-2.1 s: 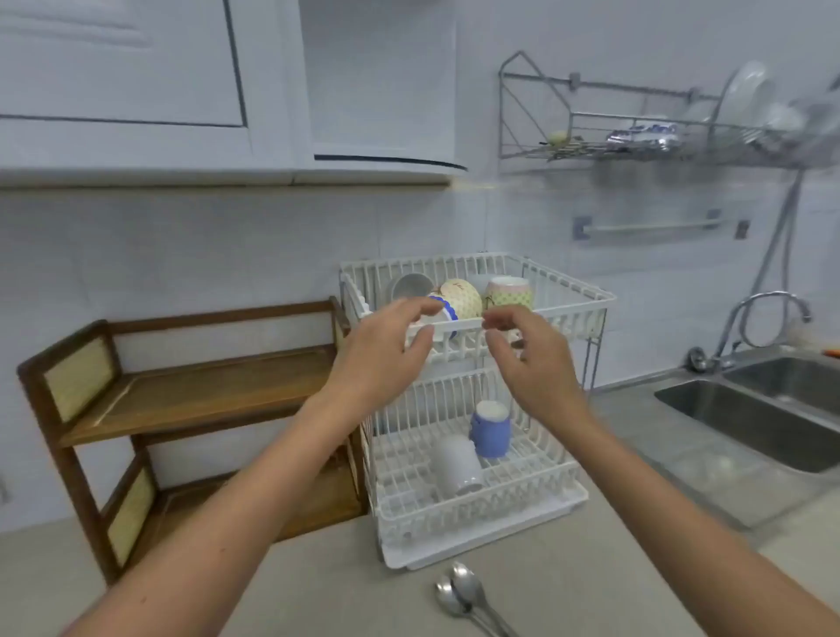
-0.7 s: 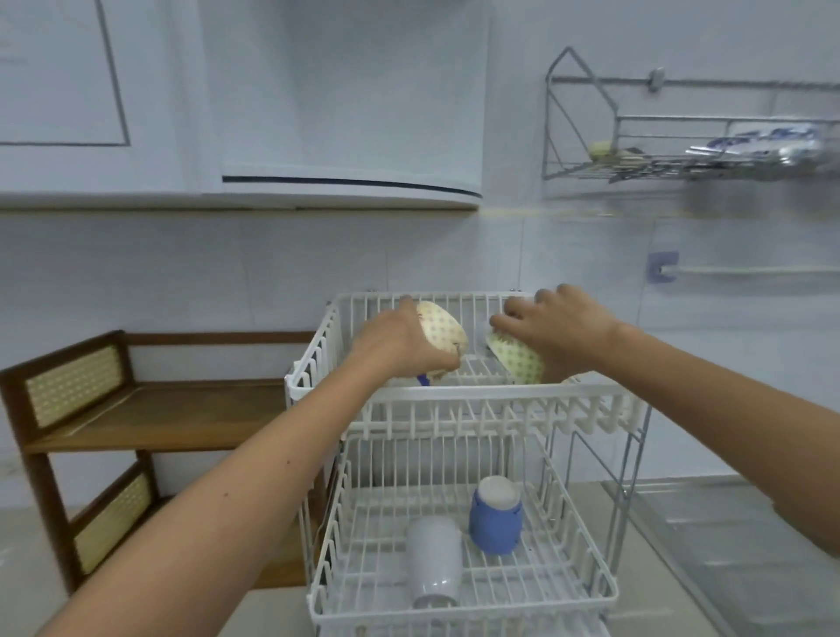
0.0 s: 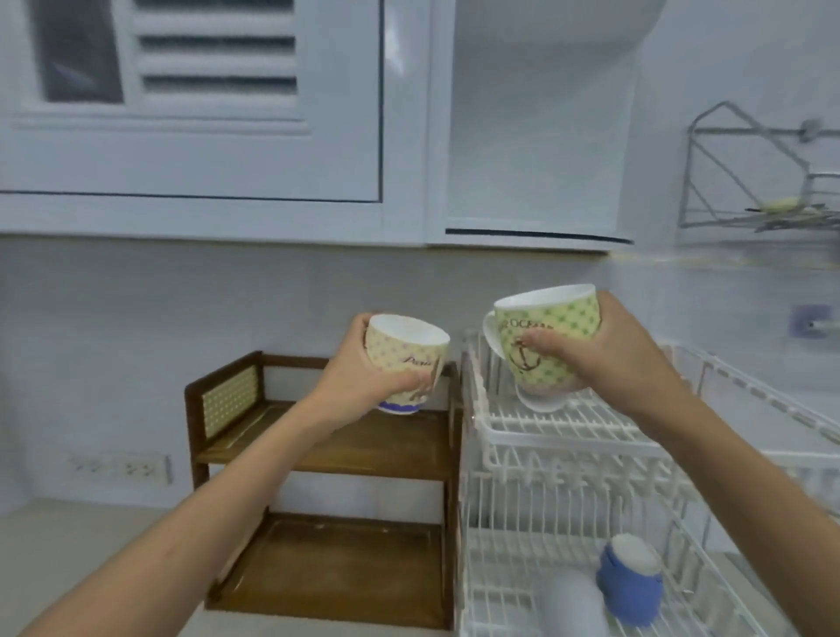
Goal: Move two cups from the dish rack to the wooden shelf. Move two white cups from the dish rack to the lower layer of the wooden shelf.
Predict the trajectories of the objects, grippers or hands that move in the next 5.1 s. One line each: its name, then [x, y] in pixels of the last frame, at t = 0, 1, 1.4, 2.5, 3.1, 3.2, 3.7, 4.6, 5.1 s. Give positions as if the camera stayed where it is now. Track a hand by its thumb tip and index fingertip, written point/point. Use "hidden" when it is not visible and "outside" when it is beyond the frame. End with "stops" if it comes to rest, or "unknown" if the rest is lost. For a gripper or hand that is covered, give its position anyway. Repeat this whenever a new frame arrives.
cream Eiffel Tower mug: [406, 364] [277, 410] stops
green patterned anchor mug: [547, 344] [344, 411] [336, 410] stops
white mug with yellow label: [537, 379] [537, 379] [537, 379] [537, 379] [537, 379] [537, 379] [537, 386] [527, 336] [263, 408]
small white mug with blue logo: [642, 387] [642, 387] [642, 387] [642, 387] [642, 387] [642, 387] [643, 390] [630, 322] [355, 402]
left hand: [415, 381]/[382, 326] [300, 416]/[270, 397] [299, 413]/[270, 384] [277, 368]/[268, 338] [527, 361]/[552, 339] [522, 356]/[557, 333] [506, 385]/[584, 373] [538, 366]/[515, 283] [270, 425]/[263, 342]
right hand: [512, 342]/[539, 309] [317, 408]/[368, 396] [311, 408]/[360, 394] [354, 338]/[387, 319] [644, 363]/[651, 356] [671, 378]/[678, 370] [661, 420]/[675, 382] [625, 335]/[651, 299] [320, 436]/[356, 365]

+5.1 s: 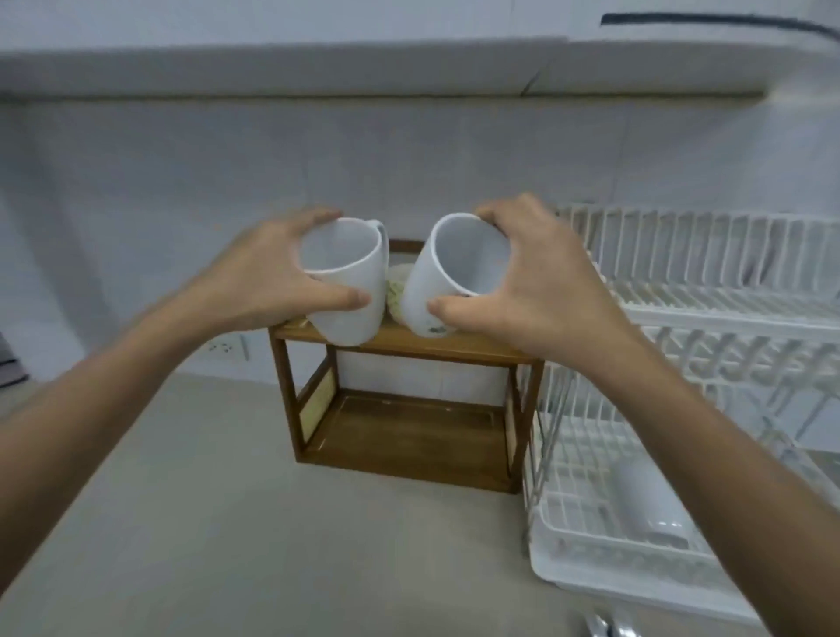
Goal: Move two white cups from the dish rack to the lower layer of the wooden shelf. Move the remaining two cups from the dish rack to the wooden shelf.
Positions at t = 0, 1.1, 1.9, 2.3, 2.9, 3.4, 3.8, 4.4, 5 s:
white mug with yellow label: [345, 280] [360, 410] [360, 416] [339, 399] [345, 410] stops
small white mug with blue logo: [449, 274] [408, 424] [409, 426] [403, 419] stops
white cup with broken-off handle: [650, 500] [650, 500] [650, 500] [650, 500] [650, 500] [650, 494] [645, 493] [682, 483] [412, 503]
blue cartoon face mug: [703, 465] [703, 465] [703, 465] [703, 465] [703, 465] [703, 465] [720, 460] [759, 458] [580, 491]
left hand: [363, 293]/[340, 202] [365, 414]/[346, 372] [364, 420]/[344, 384] [367, 413]/[364, 381] [577, 545]/[605, 540] [679, 509]/[610, 472] [698, 499]/[604, 467] [705, 514]/[669, 446] [424, 539]/[420, 465]
right hand: [428, 303]/[462, 224] [384, 423]/[405, 390] [394, 426]/[403, 381] [397, 422]/[407, 383] [704, 516]/[700, 502] [724, 466]/[694, 429] [710, 473]/[681, 436] [736, 472]/[752, 445] [573, 551]/[570, 446]

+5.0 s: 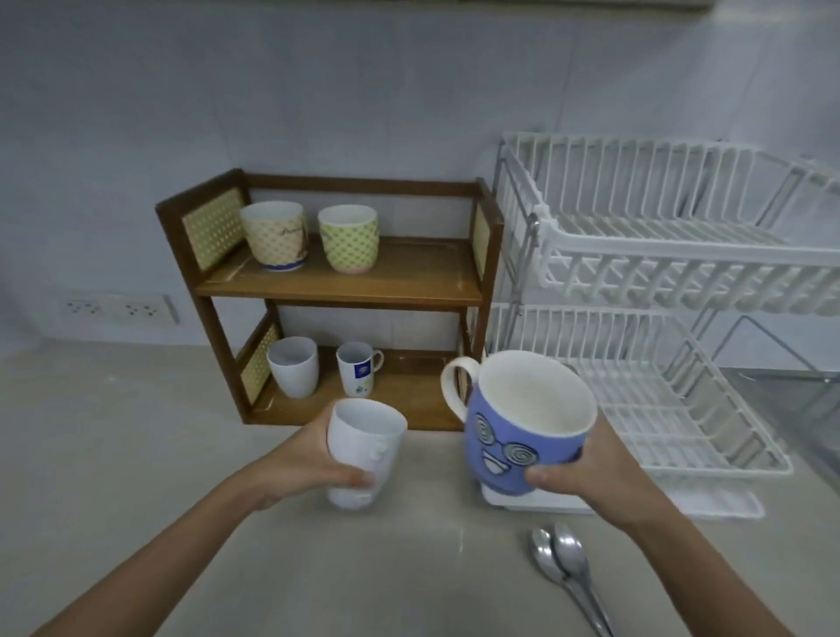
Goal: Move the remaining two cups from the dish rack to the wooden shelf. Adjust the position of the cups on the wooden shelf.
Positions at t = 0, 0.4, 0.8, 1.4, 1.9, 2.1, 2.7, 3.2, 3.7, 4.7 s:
cream Eiffel Tower mug: [276, 235] [276, 235] [276, 235] [276, 235] [276, 235] [276, 235] [276, 235] [276, 235] [274, 237] [257, 233]
white cup with broken-off handle: [364, 452] [350, 400] [370, 372] [384, 369] [414, 369] [418, 370] [415, 365] stops
blue cartoon face mug: [525, 423] [390, 256] [418, 230] [412, 234] stops
left hand: [377, 484]/[371, 414] [369, 417]/[342, 365] [389, 388]/[362, 341] [404, 377]/[371, 341] [437, 380]/[395, 353] [439, 384]/[400, 355] [416, 398]/[399, 353] [289, 168]/[287, 158] [300, 224]/[274, 209] [282, 222]/[280, 183]
right hand: [518, 480]/[517, 381] [351, 264]/[424, 230] [387, 234]/[444, 212] [408, 373]/[430, 340] [405, 508]/[429, 463] [404, 507]/[430, 465] [407, 510]/[429, 468] [317, 181]/[320, 181] [325, 242]/[344, 215] [316, 233]/[335, 208]

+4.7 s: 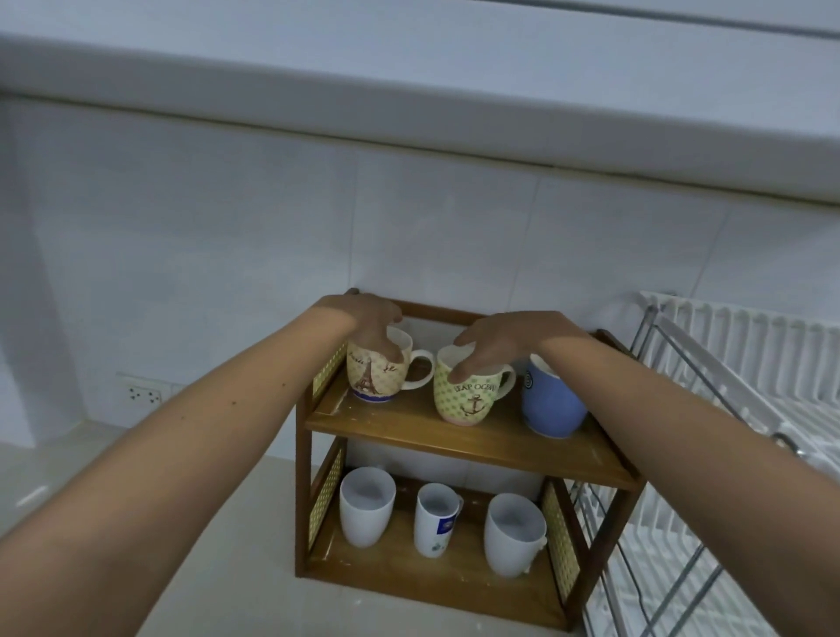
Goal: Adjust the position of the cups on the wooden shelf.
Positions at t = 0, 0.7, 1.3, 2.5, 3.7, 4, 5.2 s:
blue cartoon face mug: [554, 398] [554, 398] [570, 403] [559, 396] stops
left hand: [404, 355]/[400, 310] [447, 352]/[435, 306] [497, 386]/[473, 344] [433, 334]/[430, 308] [352, 517]/[385, 464] [395, 495]/[361, 463] [389, 513]/[373, 464]
right hand: [447, 377]/[456, 343] [514, 354]/[515, 339] [523, 367]/[564, 361] [489, 336]/[499, 333] [434, 530]/[428, 481] [435, 529]/[428, 483] [442, 523]/[419, 491]

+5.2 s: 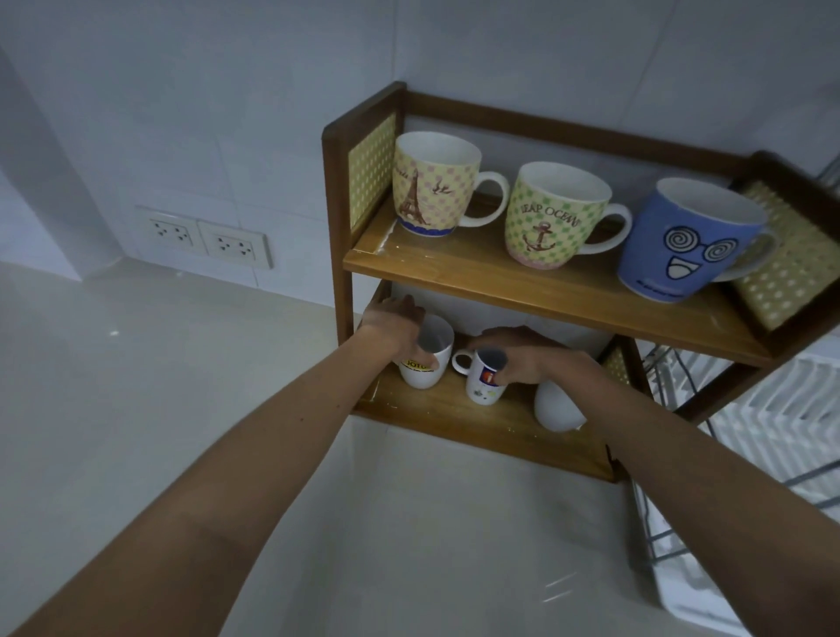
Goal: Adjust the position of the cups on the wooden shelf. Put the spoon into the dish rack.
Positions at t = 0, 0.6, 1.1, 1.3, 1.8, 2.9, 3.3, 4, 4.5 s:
white cup with broken-off handle: [559, 405] [572, 396] [567, 399] [570, 393] stops
metal spoon: hidden outside outside outside outside outside outside outside [712, 545]
left hand: [438, 365]/[420, 316] [460, 364]/[443, 309] [506, 371]/[499, 338] [504, 369]/[498, 337] [507, 372]/[504, 336] [516, 501]/[533, 465] outside outside outside
right hand: [495, 379]/[470, 346] [538, 363]/[562, 343] [588, 416]/[541, 369] [548, 385]/[560, 341] [589, 412]/[542, 360] [590, 500]/[573, 447] outside outside outside

